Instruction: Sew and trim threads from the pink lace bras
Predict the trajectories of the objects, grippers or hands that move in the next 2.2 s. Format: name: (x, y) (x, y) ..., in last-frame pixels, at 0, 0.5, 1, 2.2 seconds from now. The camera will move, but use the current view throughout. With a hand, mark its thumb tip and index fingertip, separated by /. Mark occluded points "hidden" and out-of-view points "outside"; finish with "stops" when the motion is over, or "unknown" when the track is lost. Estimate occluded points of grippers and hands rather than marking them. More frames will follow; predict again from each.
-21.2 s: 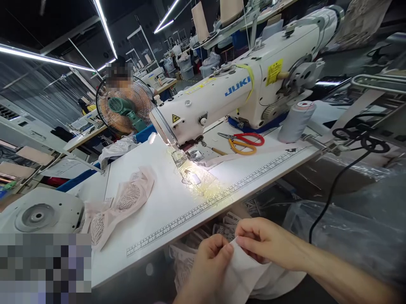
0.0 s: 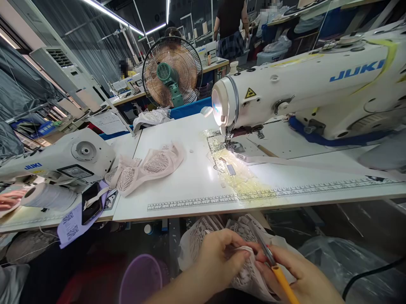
pink lace bra: (249, 275) (250, 276) (251, 275) (230, 252)
scissors with red and yellow handles: (273, 265) (274, 261) (276, 258) (266, 258)
left hand: (247, 254)/(246, 252) (251, 258)/(248, 255) (252, 259)/(253, 260) (201, 229)/(202, 222)
right hand: (257, 261)/(262, 275) (255, 255)/(262, 269) (257, 258)/(266, 270) (275, 260)/(261, 252)

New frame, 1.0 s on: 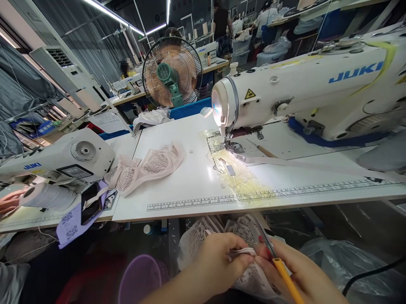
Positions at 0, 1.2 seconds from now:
pink lace bra: (250, 275) (229, 252)
scissors with red and yellow handles: (275, 258) (265, 258)
left hand: (251, 259)/(252, 260) (200, 230)/(202, 222)
right hand: (256, 258)/(265, 270) (274, 260)/(260, 252)

